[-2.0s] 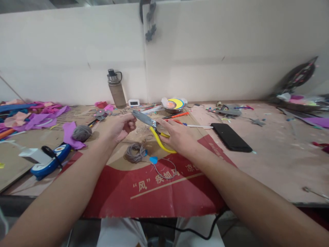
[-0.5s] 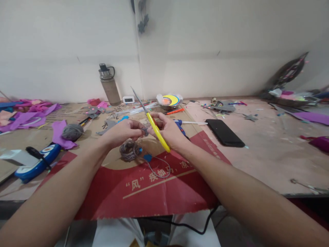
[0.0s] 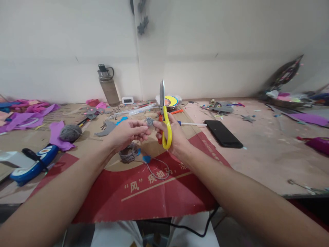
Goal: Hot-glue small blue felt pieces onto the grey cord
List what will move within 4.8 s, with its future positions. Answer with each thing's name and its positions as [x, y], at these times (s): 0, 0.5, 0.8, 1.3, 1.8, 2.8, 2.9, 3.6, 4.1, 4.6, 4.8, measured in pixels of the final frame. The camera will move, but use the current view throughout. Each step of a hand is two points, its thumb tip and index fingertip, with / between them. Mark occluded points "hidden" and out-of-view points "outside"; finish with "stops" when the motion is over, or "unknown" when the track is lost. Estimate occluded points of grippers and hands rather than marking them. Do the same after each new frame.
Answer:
scissors with yellow and red handles: [164, 115] [158, 116] [150, 120] [152, 124] [152, 126] [150, 128] stops
small grey felt star: [150, 123] [145, 120] [133, 115] [126, 113] stops
left hand: [149, 128]/[147, 129] [144, 124]/[141, 128] [133, 120]/[131, 122] [124, 117]/[123, 119] [123, 116]/[122, 119] [120, 118]/[120, 118] [120, 118]/[120, 118] stops
right hand: [153, 122]/[158, 112] [151, 122]/[155, 115] [154, 129]/[150, 116] [158, 127]/[153, 116] [159, 129]/[153, 119] [155, 132]/[151, 123] [156, 132]/[151, 123] [156, 129]/[154, 119] [155, 131]/[153, 122] stops

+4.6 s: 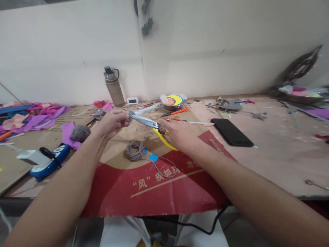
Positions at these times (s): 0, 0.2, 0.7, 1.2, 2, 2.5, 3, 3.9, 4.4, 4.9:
scissors with yellow and red handles: [156, 128] [156, 127] [156, 128] [159, 120] [156, 128] stops

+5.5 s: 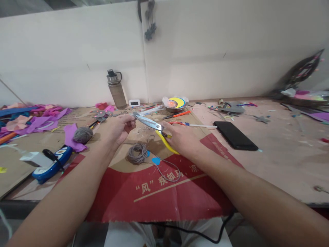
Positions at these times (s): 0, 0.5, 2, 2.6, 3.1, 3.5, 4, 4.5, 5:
scissors with yellow and red handles: [159, 129] [158, 130] [179, 116] [160, 127] [160, 127] [160, 127] [160, 128] [172, 120] [170, 124]
small grey felt star: [136, 115] [135, 115] [158, 122] [138, 119] [139, 116] [137, 116] [137, 117] [151, 130] [157, 133]
left hand: [135, 119]/[131, 119] [133, 120]/[131, 119] [160, 127]/[157, 129] [140, 122]/[139, 122] [139, 118]/[137, 118] [138, 118]/[134, 118] [136, 120]/[133, 120] [148, 132]/[148, 133] [153, 135]/[153, 136]
right hand: [165, 134]/[161, 125] [164, 135]/[161, 125] [163, 119]/[170, 115] [165, 131]/[161, 122] [165, 131]/[162, 121] [166, 131]/[162, 121] [165, 131]/[162, 125] [162, 124]/[166, 123] [156, 132]/[165, 124]

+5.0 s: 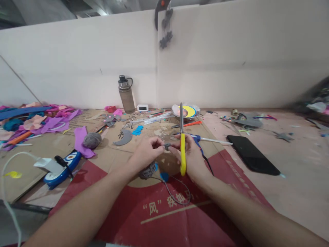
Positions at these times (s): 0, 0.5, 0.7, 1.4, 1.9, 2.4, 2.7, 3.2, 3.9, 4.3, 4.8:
scissors with yellow and red handles: [182, 139] [180, 137] [177, 141] [172, 142] [171, 142] [170, 144] [171, 142] stops
small grey felt star: [167, 146] [162, 141] [154, 132] [150, 129] [149, 129] [148, 129] [147, 129] [148, 129] [148, 129] [149, 128] [147, 127]
left hand: [163, 148]/[163, 149] [163, 142]/[159, 143] [157, 134]/[153, 136] [151, 129]/[150, 132] [149, 129]/[147, 131] [148, 129]/[147, 131] [148, 129]/[145, 131] [148, 129]/[146, 130] [147, 128]/[147, 129] stops
right hand: [167, 147]/[177, 137] [171, 139]/[174, 136] [170, 143]/[169, 140] [175, 145]/[172, 137] [176, 145]/[172, 136] [175, 147]/[172, 141] [176, 146]/[171, 139] [176, 145]/[173, 139] [175, 148]/[172, 140] [176, 146]/[173, 141] [177, 145]/[171, 139]

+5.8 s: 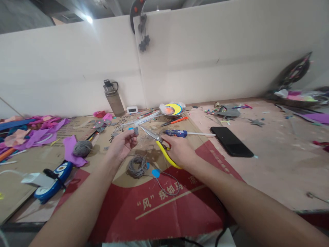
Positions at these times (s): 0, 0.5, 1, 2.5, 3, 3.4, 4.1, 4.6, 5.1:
scissors with yellow and red handles: [160, 142] [159, 140] [160, 140] hidden [171, 130] [169, 131] [173, 130] [169, 132] [161, 144]
small grey felt star: [136, 132] [136, 132] [136, 132] [140, 132] [155, 140] [156, 141] [156, 139] [151, 138] [131, 129]
left hand: [134, 131]/[134, 132] [134, 130]/[134, 131] [134, 130]/[134, 132] [142, 131]/[140, 131] [155, 141]/[152, 136] [156, 141]/[151, 136] [159, 144]/[155, 144] [152, 143]/[147, 143] [131, 132]/[128, 131]

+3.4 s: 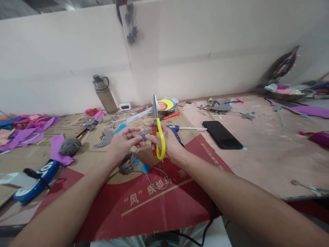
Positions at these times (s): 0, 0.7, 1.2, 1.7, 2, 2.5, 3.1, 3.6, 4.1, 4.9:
scissors with yellow and red handles: [157, 126] [161, 125] [157, 127] [151, 140] [154, 141] [154, 141] [157, 142] [160, 136] [160, 140] [158, 146]
small grey felt star: [144, 137] [144, 135] [139, 134] [119, 126] [116, 125] [115, 125] [118, 125] [126, 128] [127, 129] [119, 139]
left hand: [144, 137]/[140, 131] [147, 139]/[144, 139] [140, 138]/[136, 138] [119, 128]/[116, 127] [115, 127]/[113, 126] [114, 125]/[113, 122] [116, 126]/[115, 125] [125, 129]/[124, 127] [126, 129]/[124, 128] [118, 139]/[117, 137]
right hand: [144, 134]/[151, 126] [146, 132]/[154, 125] [146, 130]/[150, 128] [153, 143]/[154, 143] [160, 145]/[161, 143] [159, 146]/[159, 143] [162, 147]/[164, 144] [165, 140]/[166, 138] [163, 145]/[165, 142] [164, 150]/[165, 146]

